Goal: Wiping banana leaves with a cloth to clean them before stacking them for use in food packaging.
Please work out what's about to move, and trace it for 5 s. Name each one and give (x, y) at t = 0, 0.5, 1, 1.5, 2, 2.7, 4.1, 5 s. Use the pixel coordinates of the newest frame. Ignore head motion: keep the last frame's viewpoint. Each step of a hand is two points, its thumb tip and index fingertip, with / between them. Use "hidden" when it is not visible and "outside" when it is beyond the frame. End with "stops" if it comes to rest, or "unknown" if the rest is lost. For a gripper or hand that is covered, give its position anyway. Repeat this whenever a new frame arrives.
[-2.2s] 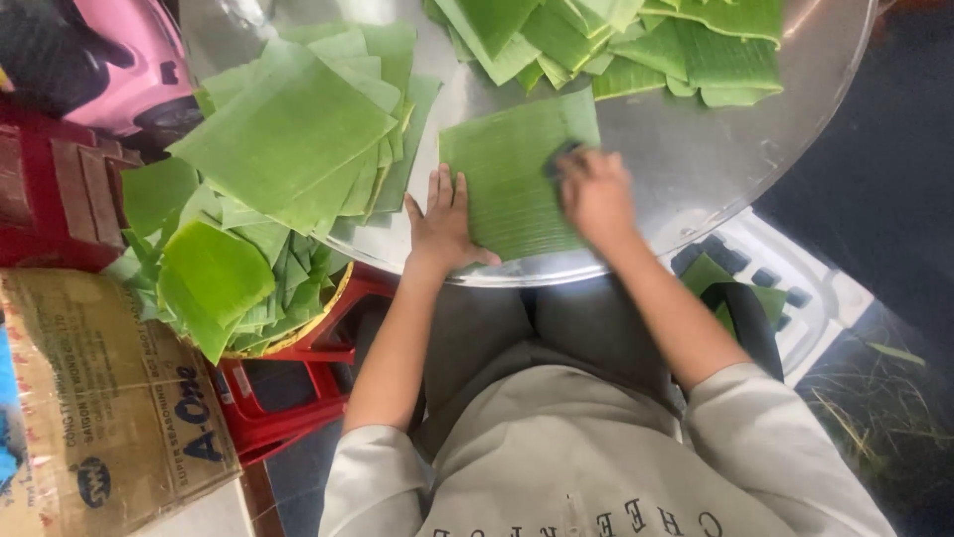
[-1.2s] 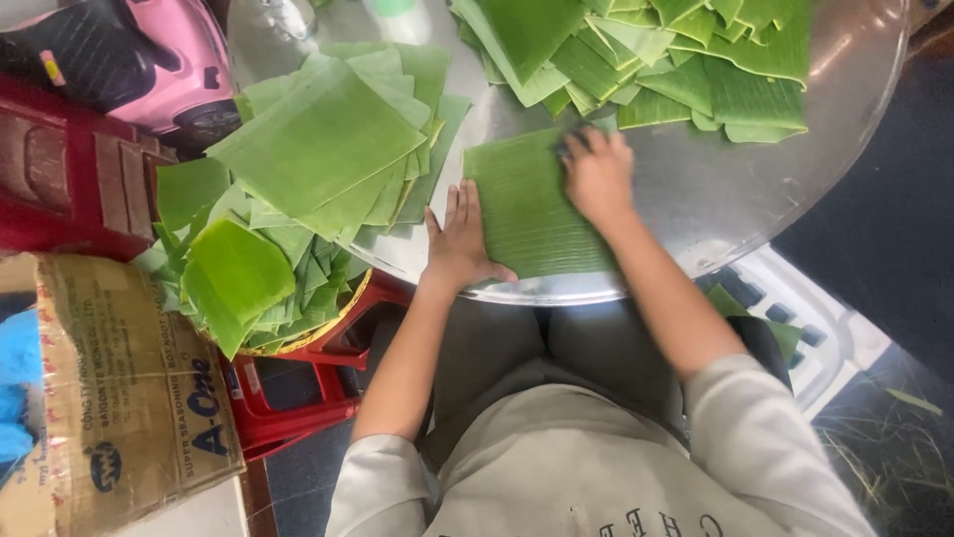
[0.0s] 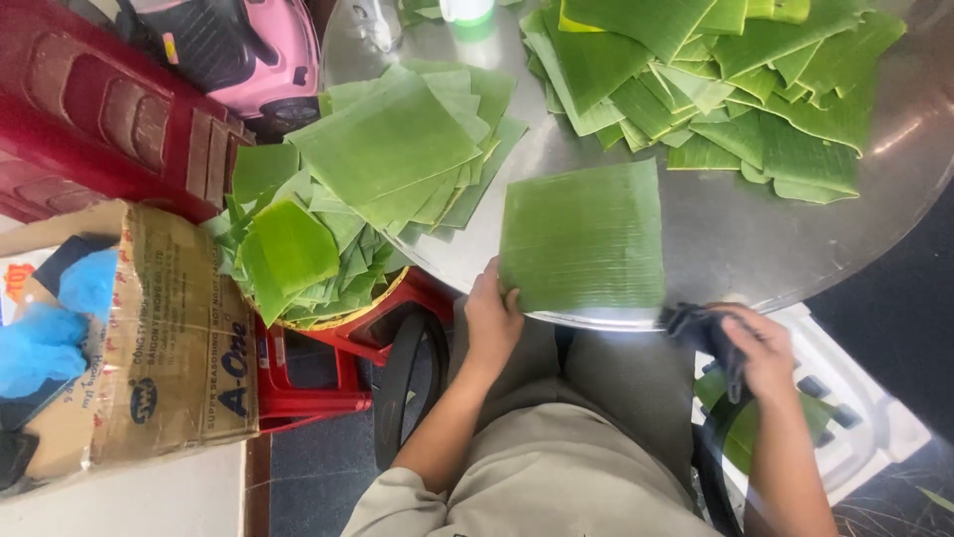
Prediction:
dark wiping cloth: (707, 336) (693, 336) (542, 213) (697, 255) (877, 304) (862, 297) (606, 280) (514, 257)
square banana leaf piece: (581, 242) (439, 98) (407, 140) stops
square banana leaf piece: (644, 21) (644, 21) (644, 21) (644, 21) (644, 21) (627, 21) (571, 233) (605, 267)
left hand: (510, 293)/(500, 261) (343, 114)/(342, 110) (462, 155)/(458, 154) (601, 131)/(599, 94) (587, 111)/(596, 105) (628, 98)/(627, 99) (520, 280)/(478, 268) (519, 305)/(492, 247)
right hand: (723, 323)/(714, 311) (702, 320)/(694, 310) (537, 243)/(533, 230) (907, 309)/(907, 308) (948, 303)/(910, 275) (914, 267)/(890, 262) (610, 305)/(596, 287) (516, 289)/(513, 255)

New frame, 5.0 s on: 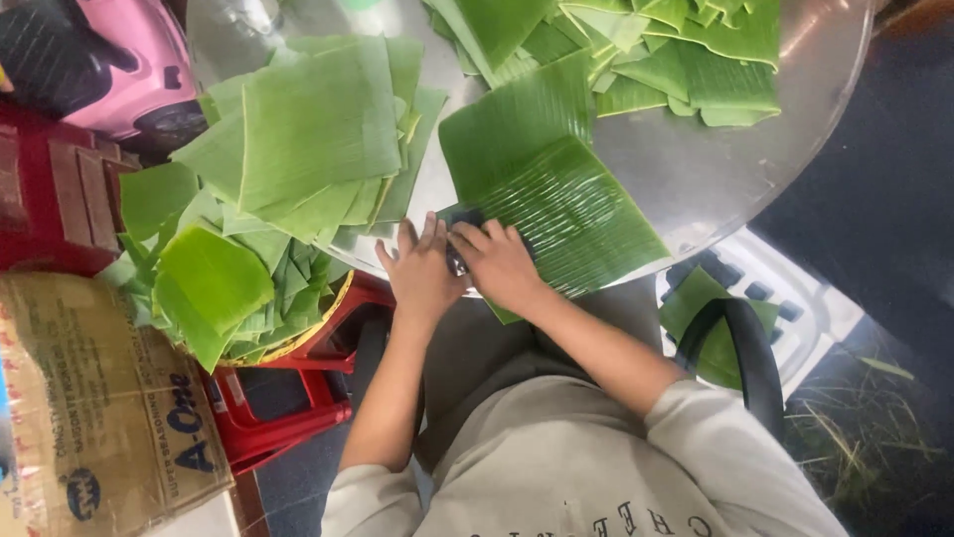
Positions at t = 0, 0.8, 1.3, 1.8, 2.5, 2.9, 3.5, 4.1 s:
dark wiping cloth: (465, 231) (666, 203) (730, 227) (604, 200) (471, 245) (471, 261) (463, 185) (452, 196)
square banana leaf piece: (563, 224) (547, 236) (570, 268) (510, 209) (516, 203) (519, 186) (529, 190) (531, 193)
left hand: (482, 281)/(440, 225) (498, 304)/(469, 250) (491, 292)/(502, 275) (434, 228)/(423, 200) (436, 266)/(418, 223) (456, 252)/(424, 206) stops
right hand: (475, 264)/(464, 229) (649, 224)/(653, 198) (756, 206)/(741, 228) (619, 197)/(609, 192) (461, 272)/(451, 275) (484, 268)/(472, 274) (460, 214)/(437, 210) (469, 219)/(451, 199)

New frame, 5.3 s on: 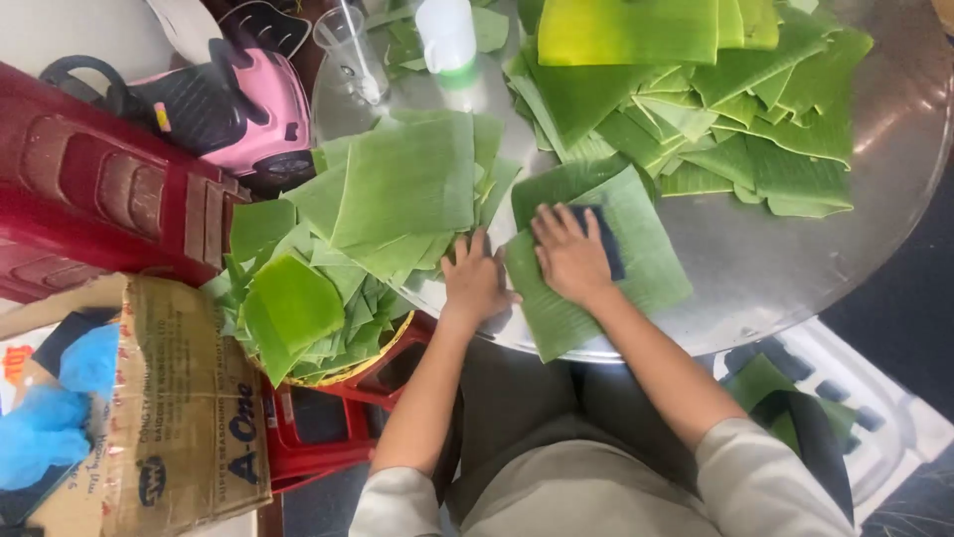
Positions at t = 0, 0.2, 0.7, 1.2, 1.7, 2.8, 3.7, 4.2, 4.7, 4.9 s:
dark wiping cloth: (596, 242) (579, 280) (589, 354) (564, 250) (620, 195) (574, 234) (617, 334) (556, 279) (586, 280) (592, 284)
square banana leaf piece: (599, 261) (598, 264) (594, 265) (593, 268) (578, 275) (587, 268) (588, 274) (607, 268) (604, 246) (606, 245)
left hand: (519, 303)/(501, 252) (515, 311)/(501, 252) (525, 315)/(501, 250) (521, 318)/(497, 251) (520, 318)/(496, 246) (510, 319)/(494, 258) (515, 315)/(503, 245) (517, 316)/(506, 239) (556, 337)/(537, 233) (556, 338)/(537, 237)
right hand: (535, 253)/(528, 228) (530, 316)/(511, 295) (544, 389)/(540, 384) (531, 261)/(535, 228) (587, 218)/(590, 185) (553, 258)/(562, 220) (605, 311)/(593, 299) (535, 307)/(529, 271) (527, 282)/(522, 259) (539, 292)/(535, 264)

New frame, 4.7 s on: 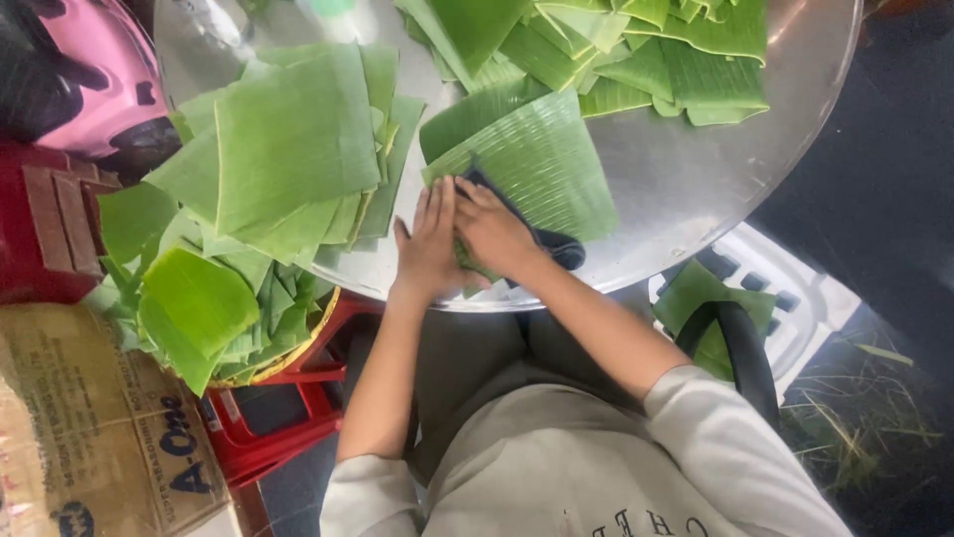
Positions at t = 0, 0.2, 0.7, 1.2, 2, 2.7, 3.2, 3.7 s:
dark wiping cloth: (514, 221) (520, 225) (570, 167) (612, 115) (568, 150) (565, 180) (609, 113) (489, 193)
square banana leaf piece: (525, 182) (528, 180) (529, 194) (525, 203) (516, 197) (519, 192) (526, 204) (526, 203)
left hand: (490, 289)/(451, 179) (491, 289)/(452, 183) (500, 294)/(469, 187) (481, 301)/(464, 211) (481, 299)/(458, 207) (481, 299)/(458, 205) (481, 304)/(458, 209) (474, 301)/(439, 202)
right hand: (452, 234)/(442, 208) (466, 242)/(458, 212) (562, 191)/(548, 164) (656, 73)/(636, 52) (574, 186)/(565, 148) (561, 216)/(540, 213) (588, 136)/(582, 119) (483, 208)/(476, 205)

